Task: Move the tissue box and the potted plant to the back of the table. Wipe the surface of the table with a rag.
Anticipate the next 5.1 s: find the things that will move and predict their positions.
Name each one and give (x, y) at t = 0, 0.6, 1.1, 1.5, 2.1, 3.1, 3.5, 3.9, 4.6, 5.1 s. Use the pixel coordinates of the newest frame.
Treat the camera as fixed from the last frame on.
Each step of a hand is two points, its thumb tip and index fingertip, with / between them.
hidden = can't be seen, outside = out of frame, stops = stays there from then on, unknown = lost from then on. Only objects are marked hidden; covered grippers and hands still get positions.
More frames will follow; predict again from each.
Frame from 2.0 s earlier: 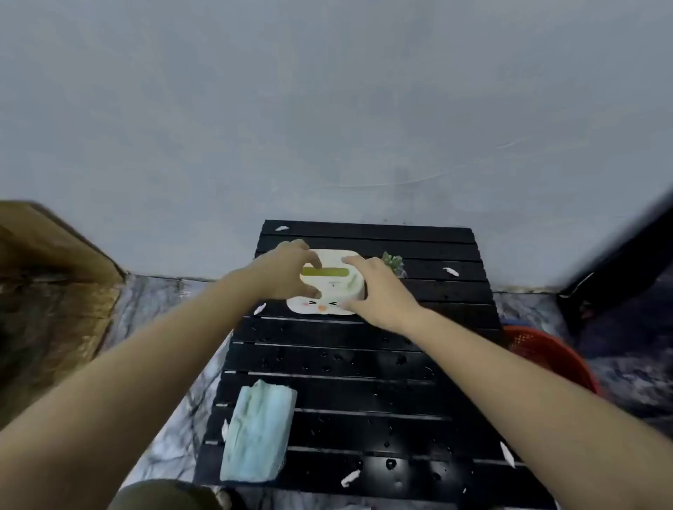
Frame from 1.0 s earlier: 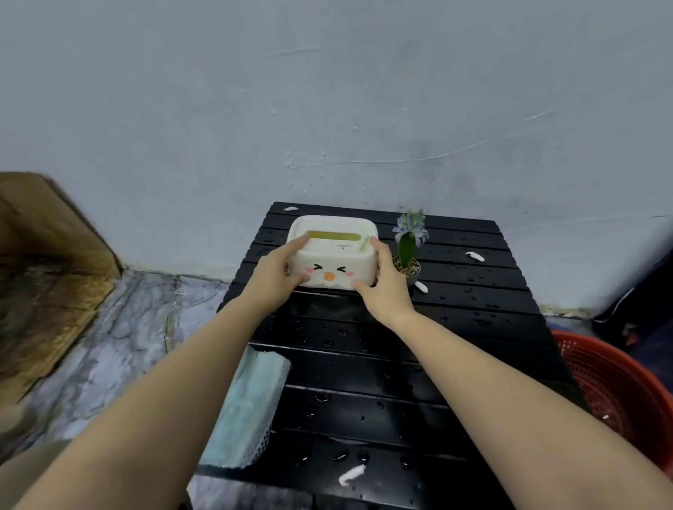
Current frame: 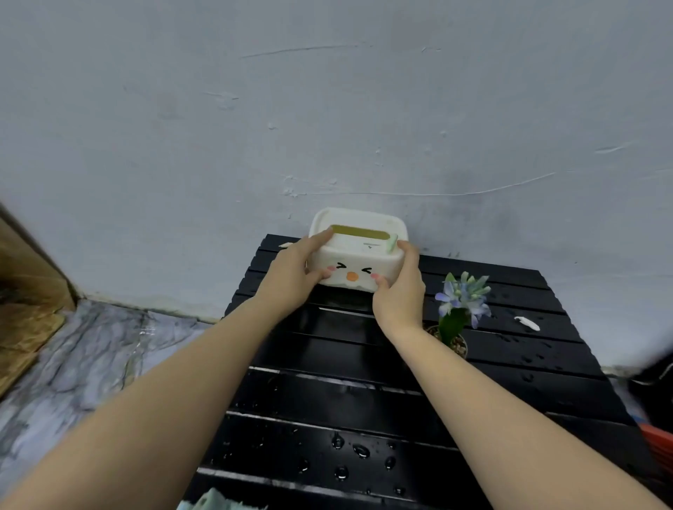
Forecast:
small potted plant with blue flower: (456, 319) (456, 319) (456, 319) (446, 316) (434, 249) stops
light blue rag: (216, 502) (216, 502) (216, 502) (216, 502) (216, 502) (216, 502) (216, 502) (249, 484) (92, 457) (157, 508)
left hand: (328, 271)/(331, 230) (337, 263)/(318, 220) (390, 338)/(393, 326) (394, 356)/(399, 329) (394, 337)/(395, 314) (373, 392)/(377, 370) outside outside outside outside
right hand: (383, 274)/(398, 240) (362, 275)/(390, 232) (413, 413)/(419, 381) (427, 362)/(423, 323) (415, 283)/(415, 260) (415, 435)/(403, 399) outside outside outside outside

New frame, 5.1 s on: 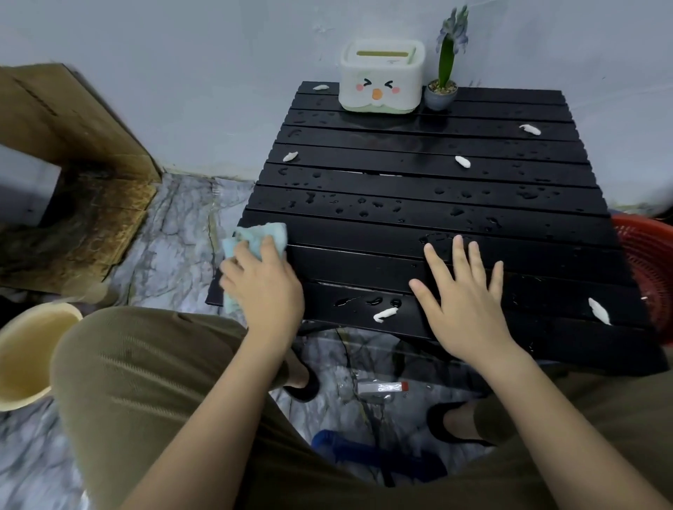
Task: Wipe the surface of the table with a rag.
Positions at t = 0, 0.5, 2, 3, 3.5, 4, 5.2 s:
light blue rag: (252, 258) (307, 189) (277, 165) (296, 196) (393, 190) (425, 177) (454, 225)
left hand: (278, 267)/(268, 252) (314, 194)/(310, 185) (288, 159)/(281, 159) (311, 180)/(310, 171) (411, 182)/(403, 162) (443, 155)/(444, 164) (482, 202)/(489, 199)
right hand: (417, 280)/(431, 243) (419, 275)/(433, 243) (420, 272)/(433, 248) (450, 275)/(472, 240) (459, 276)/(481, 238) (459, 277)/(480, 239) (472, 306)/(495, 257)

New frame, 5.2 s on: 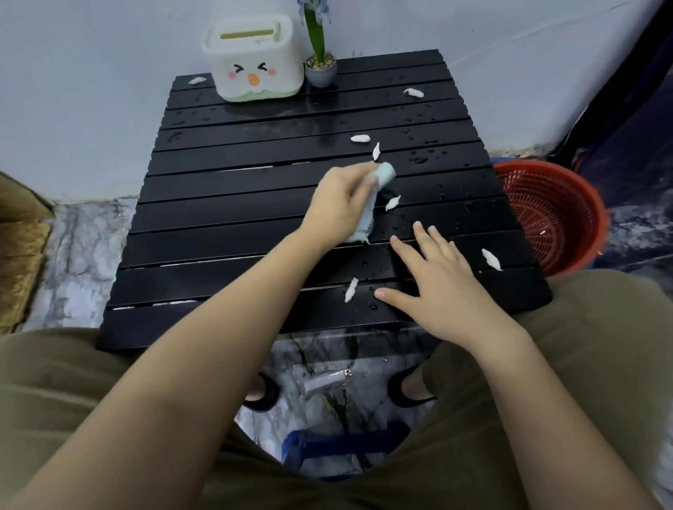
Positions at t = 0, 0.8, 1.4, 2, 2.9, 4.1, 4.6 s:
light blue rag: (367, 202) (327, 289) (409, 208) (352, 245) (337, 242) (452, 229) (430, 289)
white paper scrap: (392, 203) (392, 203) (447, 186) (424, 176) stops
white paper scrap: (351, 290) (379, 285) (378, 255) (377, 226) (472, 189) stops
left hand: (370, 177)/(380, 172) (360, 303)/(373, 274) (430, 184)/(434, 158) (366, 266)/(360, 213) (347, 258)/(361, 226) (465, 245)/(480, 213) (456, 314)/(471, 280)
right hand: (376, 285)/(393, 230) (389, 299)/(417, 240) (392, 296)/(437, 237) (398, 307)/(439, 248) (481, 313)/(556, 251) (489, 313)/(549, 256) (487, 312)/(547, 259)

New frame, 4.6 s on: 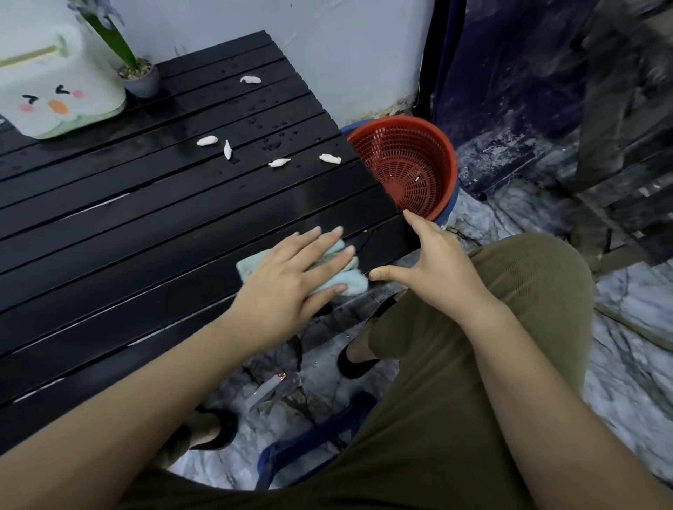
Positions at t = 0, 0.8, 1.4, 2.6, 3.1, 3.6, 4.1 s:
light blue rag: (310, 269) (306, 170) (121, 187) (197, 199) (287, 153) (345, 107) (262, 191)
white paper scrap: (227, 149) (227, 149) (227, 149) (227, 149) (322, 133) hidden hidden
white paper scrap: (330, 159) (330, 159) (330, 159) (330, 159) (331, 156) (367, 156) hidden
left hand: (339, 284)/(346, 247) (323, 160)/(319, 138) (138, 171)/(104, 158) (222, 182)/(196, 160) (309, 132)/(288, 117) (350, 78)/(349, 76) (270, 218)/(280, 178)
right hand: (365, 271)/(404, 205) (356, 258)/(402, 185) (323, 215)/(371, 168) (322, 217)/(354, 171) (325, 216)/(358, 169) (325, 219)/(356, 170) (328, 226)/(368, 175)

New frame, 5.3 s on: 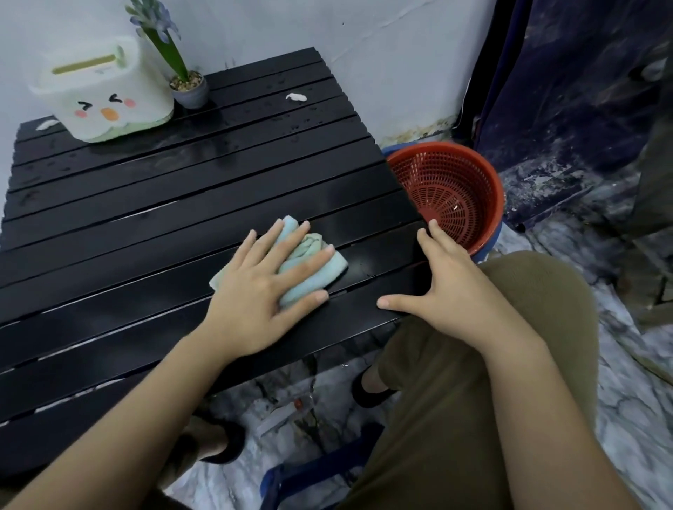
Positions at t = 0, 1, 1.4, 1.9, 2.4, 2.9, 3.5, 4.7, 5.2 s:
light blue rag: (296, 263) (366, 187) (315, 300) (375, 207) (284, 166) (173, 201) (203, 136) (305, 128) (130, 152)
left hand: (319, 289)/(328, 248) (382, 182)/(388, 166) (335, 314)/(351, 278) (401, 205)/(400, 186) (290, 140)/(286, 125) (183, 196)/(155, 182) (198, 124)/(198, 115) (306, 126)/(318, 124) (126, 146)/(133, 158)
right hand: (377, 301)/(420, 221) (380, 307)/(425, 221) (383, 320)/(425, 223) (382, 318)/(427, 222) (322, 262)/(345, 206) (247, 236)/(263, 190) (270, 222)/(278, 182) (270, 213)/(278, 179) (203, 128)/(209, 112)

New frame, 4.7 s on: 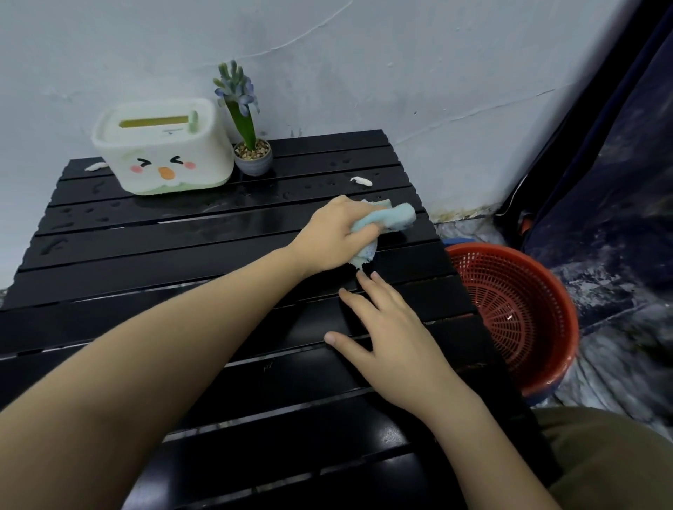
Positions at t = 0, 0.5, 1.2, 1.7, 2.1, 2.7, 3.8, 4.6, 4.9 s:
small potted plant with blue flower: (244, 122) (244, 122) (270, 103) (323, 55) (332, 34) (354, 31) (339, 35) (325, 62) (309, 118)
light blue rag: (374, 225) (180, 222) (263, 220) (246, 209) (277, 166) (364, 178) (400, 203) (329, 200) (338, 259)
white paper scrap: (362, 181) (362, 181) (362, 181) (362, 181) (362, 181) (362, 181) (362, 181) (362, 181) (389, 252)
left hand: (376, 224)/(389, 223) (178, 216)/(181, 228) (281, 217)/(271, 207) (276, 205)/(235, 184) (295, 168)/(272, 143) (371, 178)/(374, 174) (396, 205)/(396, 214) (346, 200)/(351, 187) (353, 262)/(364, 247)
right hand: (327, 328)/(338, 281) (265, 210)/(274, 190) (255, 152)/(255, 130) (309, 115)/(307, 92) (318, 101)/(316, 74) (336, 97)/(336, 72) (324, 99)/(323, 75) (313, 127)/(313, 105) (302, 171)/(298, 148)

